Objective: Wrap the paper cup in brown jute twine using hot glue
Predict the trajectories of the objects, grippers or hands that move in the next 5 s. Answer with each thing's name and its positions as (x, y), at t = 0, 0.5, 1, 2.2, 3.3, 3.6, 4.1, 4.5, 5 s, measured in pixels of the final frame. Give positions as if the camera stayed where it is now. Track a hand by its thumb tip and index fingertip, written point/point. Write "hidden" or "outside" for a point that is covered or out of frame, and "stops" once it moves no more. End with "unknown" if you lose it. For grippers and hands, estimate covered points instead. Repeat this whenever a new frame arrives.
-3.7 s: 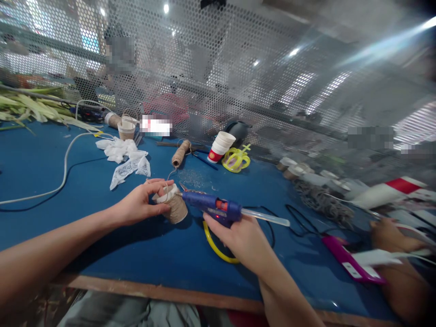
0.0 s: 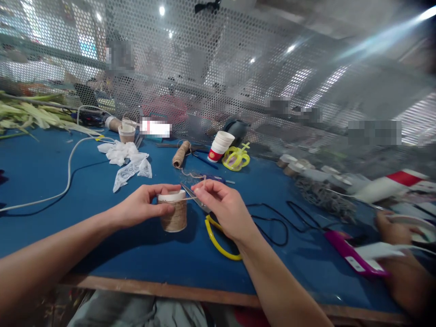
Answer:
twine-wrapped paper cup: (174, 212) (175, 214) (175, 219) (175, 220) (172, 201) (175, 199) (174, 216) (173, 219) (174, 224)
left hand: (176, 208)/(180, 199) (176, 209)/(175, 205) (174, 212)/(171, 212) (165, 208)/(168, 203) (184, 210)/(183, 199) (181, 204)/(181, 187) (172, 206)/(169, 199) (172, 205)/(166, 203) (165, 207)/(175, 203)
right hand: (195, 189)/(197, 195) (194, 189)/(193, 195) (191, 193)/(195, 201) (194, 202)/(203, 201) (187, 194)/(188, 194) (192, 192)/(193, 195) (191, 202)/(193, 205) (190, 202)/(193, 207) (190, 205)/(190, 207)

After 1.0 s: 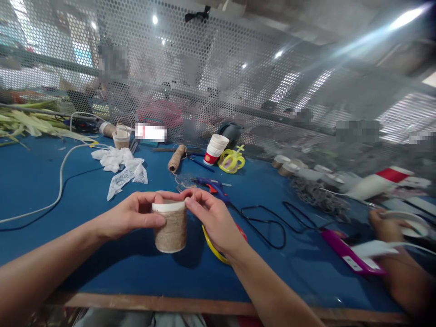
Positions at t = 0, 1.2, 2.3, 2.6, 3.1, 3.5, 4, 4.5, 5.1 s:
twine-wrapped paper cup: (170, 226) (169, 228) (167, 207) (170, 206) (168, 224) (167, 227) (168, 232) (168, 234) (169, 236)
left hand: (168, 219)/(166, 219) (159, 216)/(162, 211) (179, 217)/(178, 205) (176, 211)/(176, 192) (166, 213)/(163, 206) (166, 213)/(160, 210) (159, 214)/(169, 210) (159, 216)/(166, 213) (160, 217)/(164, 215)
right hand: (186, 199)/(190, 207) (189, 208)/(198, 207) (182, 200)/(183, 199) (187, 198)/(188, 201) (185, 208)/(188, 211) (185, 209)/(188, 213) (184, 211)/(185, 213) (183, 212)/(182, 213) (182, 214)/(181, 214)

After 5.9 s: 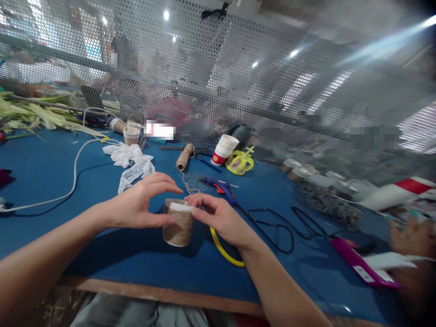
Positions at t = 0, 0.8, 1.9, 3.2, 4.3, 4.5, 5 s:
left hand: (175, 220)/(183, 199) (182, 218)/(183, 195) (178, 215)/(178, 212) (179, 217)/(176, 213) (178, 222)/(179, 205) (181, 219)/(177, 214) (178, 215)/(175, 218)
right hand: (190, 209)/(192, 212) (194, 206)/(194, 210) (199, 209)/(201, 212) (197, 209)/(198, 212) (190, 207)/(191, 210) (183, 210)/(187, 215) (183, 208)/(183, 209)

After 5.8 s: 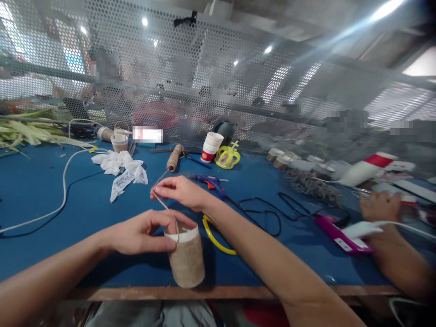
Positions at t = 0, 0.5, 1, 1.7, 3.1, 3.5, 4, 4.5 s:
twine-wrapped paper cup: (186, 256) (185, 220) (176, 206) stops
blue hot glue gun: (211, 182) (210, 182) (210, 182) (211, 193) (206, 208) (209, 206) (211, 204) (212, 203)
left hand: (177, 243)/(168, 249) (174, 218)/(166, 222) (169, 205)/(164, 209) (167, 204)/(162, 209) (168, 204)/(161, 211) stops
right hand: (155, 191)/(152, 196) (195, 176)/(195, 180) (212, 187)/(213, 184) (202, 205)/(199, 204) (201, 215)/(199, 216) (204, 215)/(198, 214) (207, 216)/(201, 221) (208, 211)/(202, 217)

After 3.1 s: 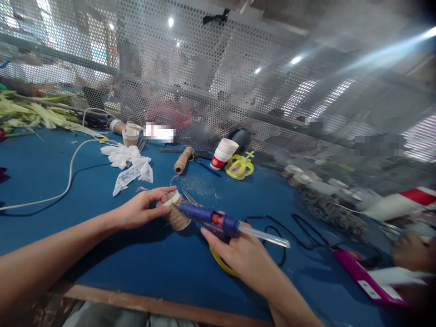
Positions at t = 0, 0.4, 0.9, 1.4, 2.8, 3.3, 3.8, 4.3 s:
blue hot glue gun: (213, 220) (216, 218) (219, 215) (221, 215) (224, 212) (223, 216) (223, 206) (223, 207)
right hand: (206, 226)/(203, 226) (209, 226)/(202, 224) (213, 228)/(204, 232) (214, 223)/(206, 228) (211, 221)/(221, 238) (208, 228)/(219, 243) (211, 219)/(222, 233) (211, 220)/(218, 230)

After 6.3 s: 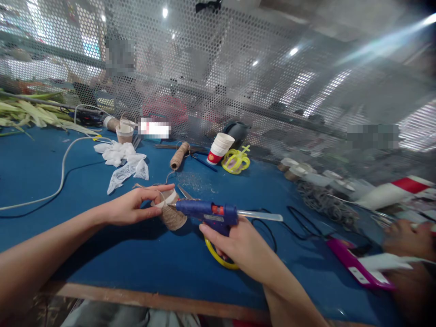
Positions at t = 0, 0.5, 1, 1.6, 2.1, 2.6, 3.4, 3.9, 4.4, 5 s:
twine-wrapped paper cup: (172, 212) (172, 211) (171, 211) (172, 215) (175, 219) (176, 227) (177, 236) (179, 240) (174, 231) (179, 211)
blue hot glue gun: (213, 213) (213, 199) (217, 179) (214, 184) stops
left hand: (163, 210)/(155, 215) (163, 210)/(155, 215) (163, 210)/(154, 216) (165, 213)/(165, 215) (165, 211)/(157, 216) (164, 218)/(156, 224) (159, 223)/(150, 230) (157, 227)/(155, 233) (156, 213)/(158, 217) (157, 198)/(168, 181)
right hand: (200, 224)/(211, 238) (202, 210)/(214, 227) (213, 181)/(217, 192) (158, 193)/(164, 196) (184, 184)/(189, 192) (191, 192)/(196, 202) (189, 198)/(191, 204) (190, 199)/(192, 206) (195, 206)/(200, 207) (198, 198)/(203, 202)

